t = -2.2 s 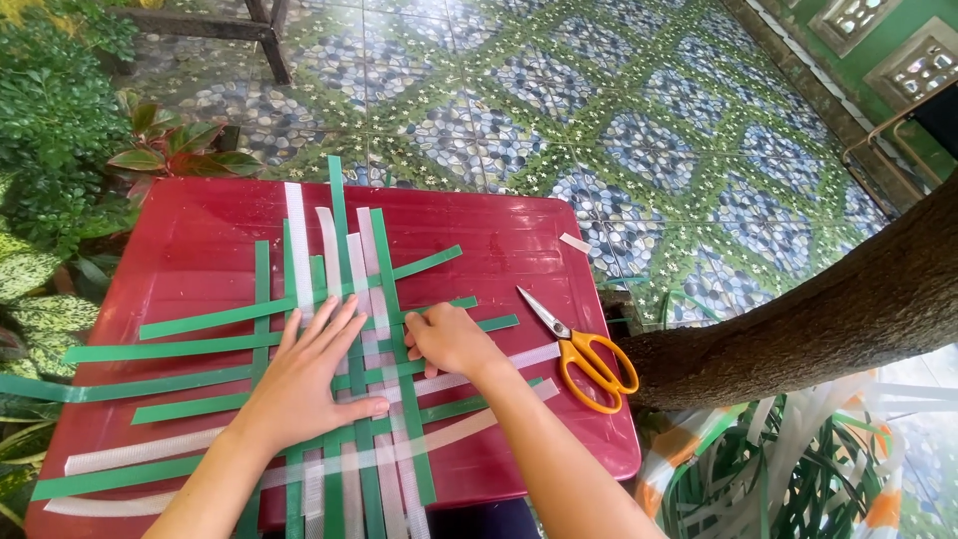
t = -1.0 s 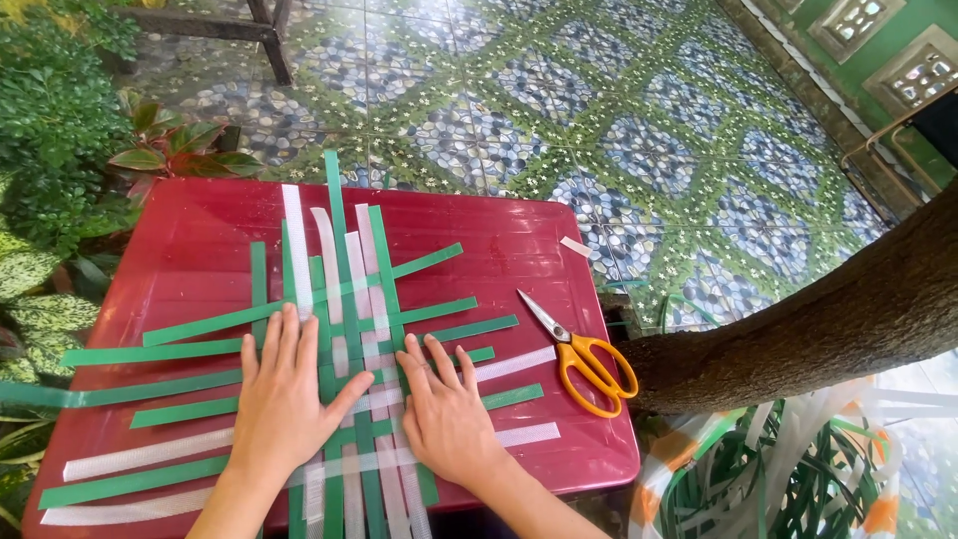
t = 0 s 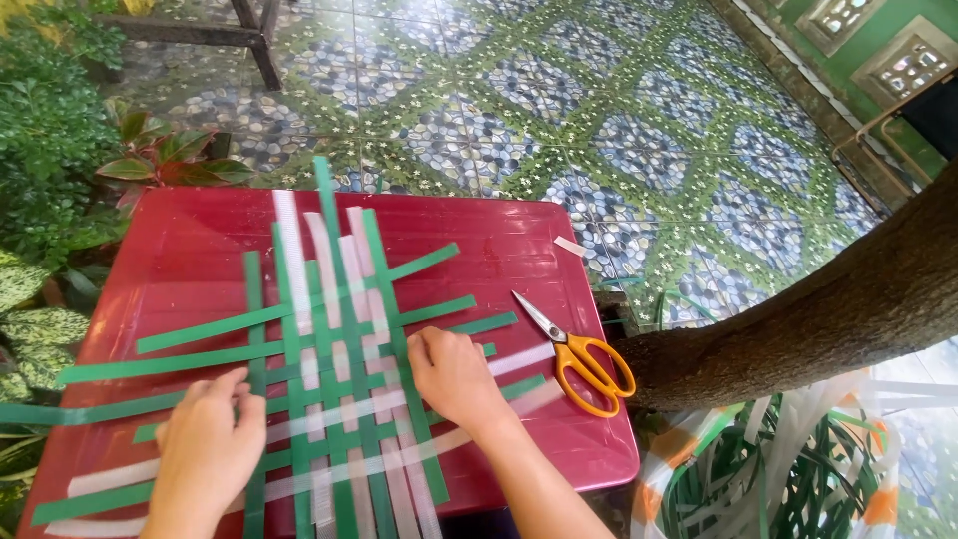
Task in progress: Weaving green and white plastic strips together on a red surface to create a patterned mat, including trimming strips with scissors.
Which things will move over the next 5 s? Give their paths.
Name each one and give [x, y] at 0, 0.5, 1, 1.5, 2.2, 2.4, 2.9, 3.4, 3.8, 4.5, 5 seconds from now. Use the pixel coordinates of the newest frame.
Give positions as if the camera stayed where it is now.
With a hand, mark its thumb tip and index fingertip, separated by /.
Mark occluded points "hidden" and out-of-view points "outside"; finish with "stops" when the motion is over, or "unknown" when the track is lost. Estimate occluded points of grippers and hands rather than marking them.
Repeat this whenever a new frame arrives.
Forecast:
dark green plastic strip: [257, 383] [277, 391] [283, 391] [289, 395] [283, 399] [284, 400] [290, 403] [285, 401] [283, 397] [187, 393] [40, 359]
left hand: [249, 394]/[248, 371] [239, 389]/[247, 358] [250, 386]/[262, 359] [261, 387]/[269, 358] [256, 393]/[271, 364] [252, 391]/[270, 366] [250, 388]/[272, 366] [257, 379]/[279, 360] [290, 424]/[265, 439] [197, 433]/[165, 439] [4, 489]/outside
right hand: [423, 340]/[435, 370] [426, 318]/[420, 334] [435, 322]/[427, 334] [435, 319]/[422, 343] [439, 329]/[430, 345] [438, 329]/[427, 346] [443, 327]/[423, 348] [441, 334]/[426, 349] [434, 365]/[424, 366] [350, 427]/[372, 359] [350, 425]/[372, 356]

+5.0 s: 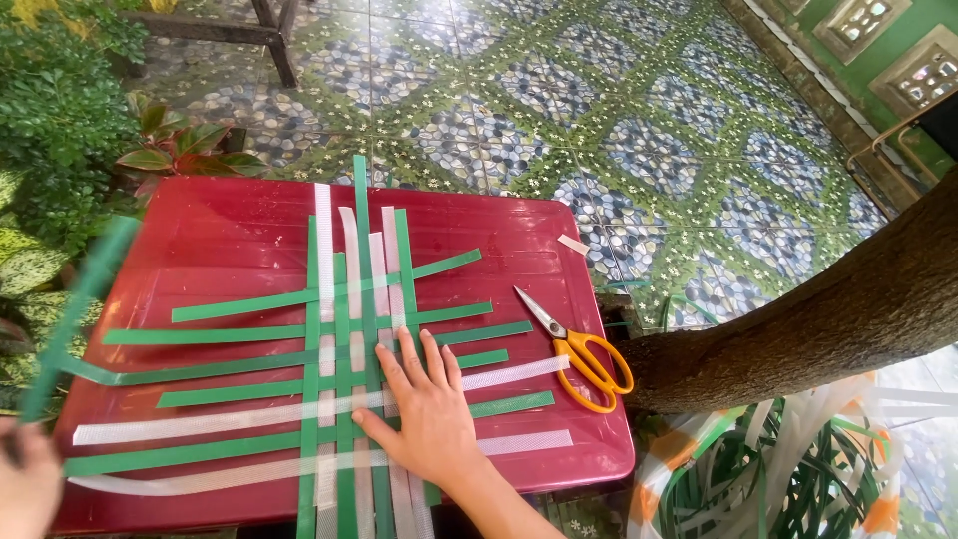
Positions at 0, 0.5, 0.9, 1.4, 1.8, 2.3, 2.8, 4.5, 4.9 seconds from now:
woven mat of green and white plastic strips: [358, 371] [365, 359] stops
dark green plastic strip: [63, 338] [13, 354] [187, 328] [237, 323] [311, 366] [795, 271] [621, 335] hidden hidden
left hand: [26, 461]/[9, 441] [45, 389]/[79, 390] [199, 334]/[188, 327] [268, 348]/[253, 327] [292, 368]/[297, 352] [188, 376]/[179, 360] [189, 414]/[197, 408] stops
right hand: [355, 409]/[378, 343] [360, 383]/[386, 324] [428, 344]/[391, 337] [416, 462]/[414, 506] [428, 485]/[407, 501] [657, 405]/[626, 401] [623, 466]/[621, 486] [698, 526]/[693, 523] [808, 473]/[809, 465]

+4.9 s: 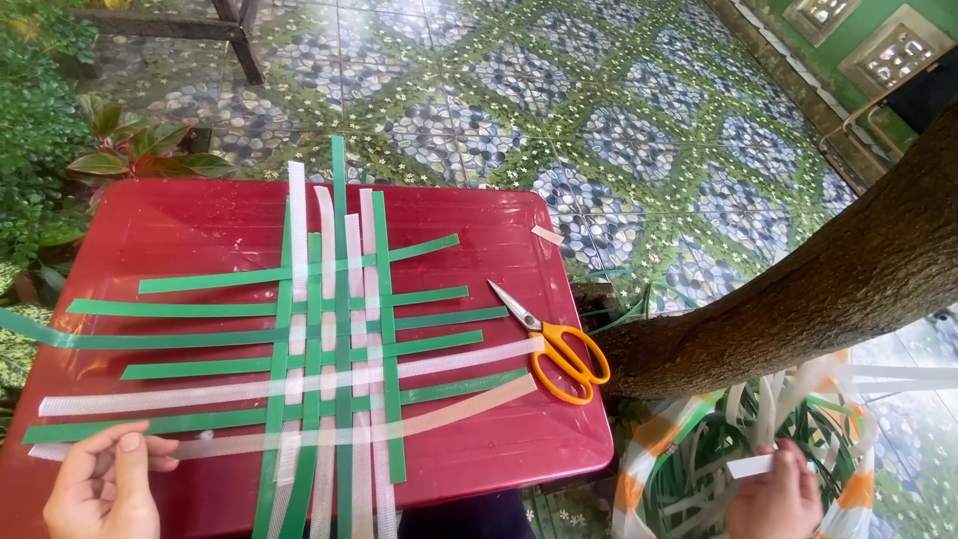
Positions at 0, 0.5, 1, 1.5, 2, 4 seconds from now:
white plastic strip: [763, 464] [643, 414] [523, 409] [424, 416] [419, 512] [434, 455]
orange-handled scissors: [546, 338] [546, 338] [546, 338] [546, 338] [546, 338] [578, 471]
left hand: [135, 434]/[144, 426] [344, 438]/[348, 417] [393, 435]/[391, 418] [229, 432]/[287, 399] [445, 531]/[403, 530] [424, 439]/[382, 473]
right hand: [780, 453]/[781, 445] [599, 433]/[592, 407] [503, 487]/[518, 424] [593, 407]/[603, 426] [547, 469]/[569, 469] [619, 504]/[572, 426]

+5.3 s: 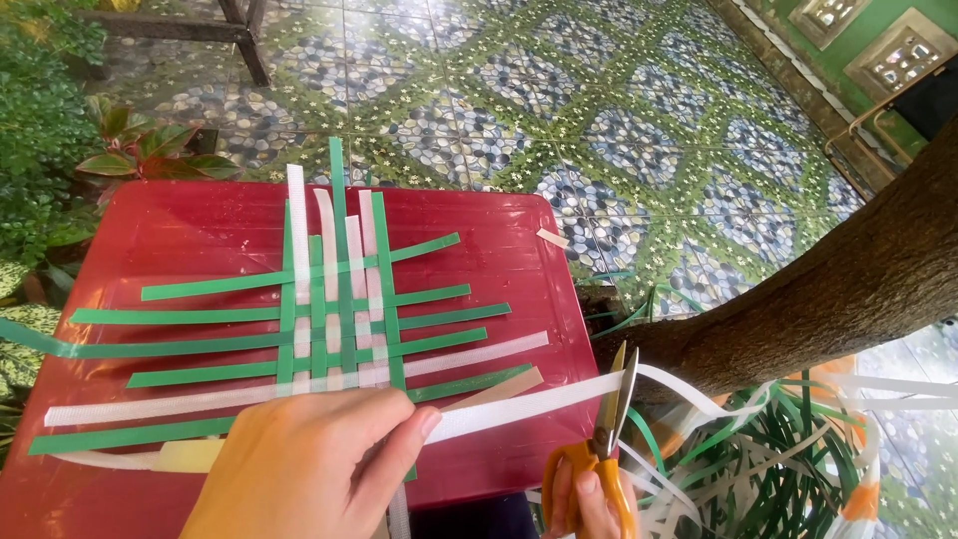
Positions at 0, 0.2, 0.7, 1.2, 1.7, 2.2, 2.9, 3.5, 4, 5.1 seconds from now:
woven mat of green and white plastic strips: [334, 355] [334, 355] [334, 355] [334, 355] [334, 355] [334, 355] [336, 359] [320, 358] [264, 333] [296, 342]
white plastic strip: [434, 427] [430, 426] [387, 407] [97, 271] [137, 363] [404, 347] [641, 281] [521, 333] [485, 370] [383, 401]
orange-handled scissors: [600, 452] [600, 456] [608, 392] [558, 331] stops
left hand: [421, 421]/[366, 462] [416, 419]/[360, 461] [372, 409]/[353, 425] [123, 291]/[122, 265] [97, 374]/[104, 367] [340, 449]/[375, 444] [295, 456]/[319, 366] [370, 463]/[374, 415] [281, 407]/[256, 368] [319, 445]/[320, 357]
right hand: [589, 461]/[578, 493] [586, 468]/[585, 477] [582, 402]/[594, 429] [556, 359]/[578, 361] [520, 383]/[499, 378] [385, 393]/[372, 387] [642, 297]/[592, 295] [506, 341]/[497, 332] [473, 394]/[447, 402] [395, 411]/[405, 398]

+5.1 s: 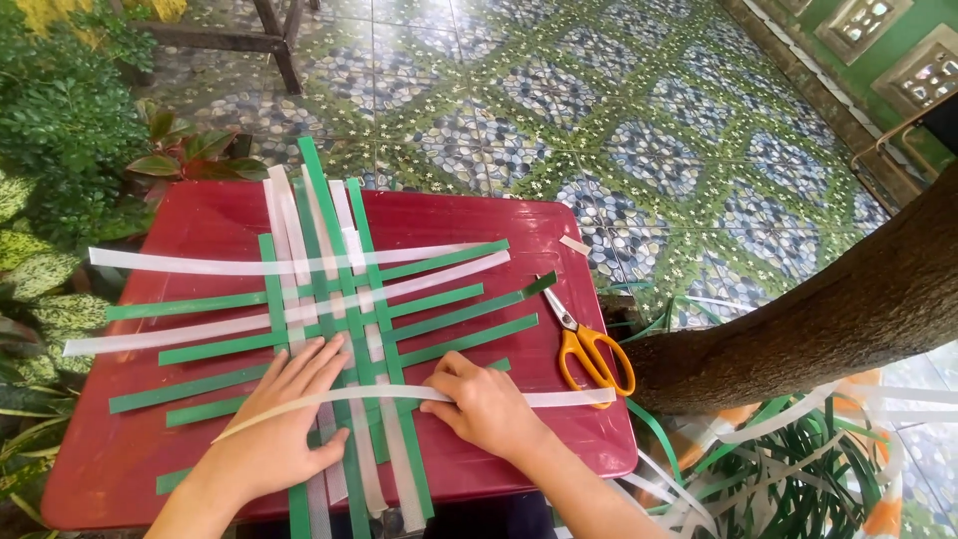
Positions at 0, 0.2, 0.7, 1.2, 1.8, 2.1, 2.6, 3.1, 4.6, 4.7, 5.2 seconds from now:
woven mat of green and white plastic strips: [332, 332] [332, 332] [330, 332] [335, 332] [342, 362] [345, 365] [341, 367] [340, 372] stops
white plastic strip: [412, 392] [418, 385] [425, 376] [414, 358] [419, 346] [425, 342] [484, 339] [481, 384] [562, 385] [561, 384] [545, 373]
left hand: [350, 431]/[354, 347] [349, 419]/[354, 347] [351, 411]/[351, 349] [347, 405]/[349, 349] [353, 448]/[364, 391] [354, 447]/[365, 391] [354, 444]/[361, 395] [420, 406]/[403, 340] [437, 322]/[423, 311] stops
right hand: [424, 403]/[432, 391] [423, 389]/[424, 372] [427, 382]/[432, 367] [414, 381]/[415, 350] [401, 368]/[411, 379] [406, 356]/[417, 395] [489, 352]/[469, 362] [477, 378]/[480, 344] [549, 317]/[544, 298] [549, 318]/[544, 298] [528, 327]/[515, 313]

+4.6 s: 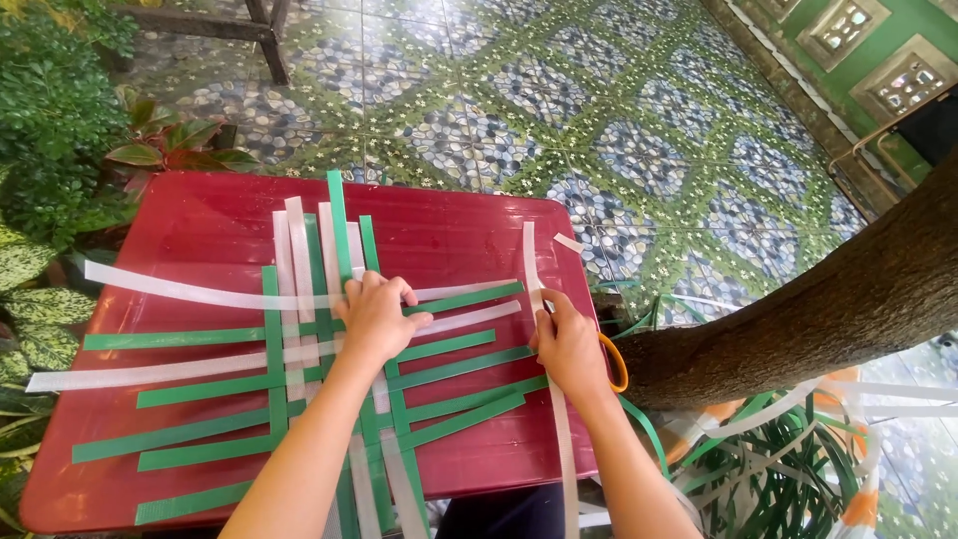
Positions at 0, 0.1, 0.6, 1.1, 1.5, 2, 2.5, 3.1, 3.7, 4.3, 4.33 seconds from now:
white plastic strip: [555, 382] [555, 382] [539, 371] [521, 358] [526, 339] [523, 350] [518, 357] [528, 346] [514, 377] stops
left hand: [430, 319]/[415, 308] [428, 318]/[415, 307] [423, 318]/[416, 307] [389, 330]/[404, 320] [426, 367]/[416, 348] [424, 360]/[418, 353] [429, 400]/[413, 340] [429, 407]/[418, 340] [430, 407]/[419, 339] [425, 402]/[420, 339] [425, 401]/[420, 340]
right hand: [543, 315]/[538, 296] [543, 315]/[538, 295] [522, 324]/[509, 311] [506, 338]/[492, 318] [526, 334]/[502, 313] [514, 335]/[494, 319] [501, 337]/[495, 326] [504, 326]/[486, 321] [488, 353]/[492, 313] [552, 434]/[560, 408] [554, 435]/[559, 408]

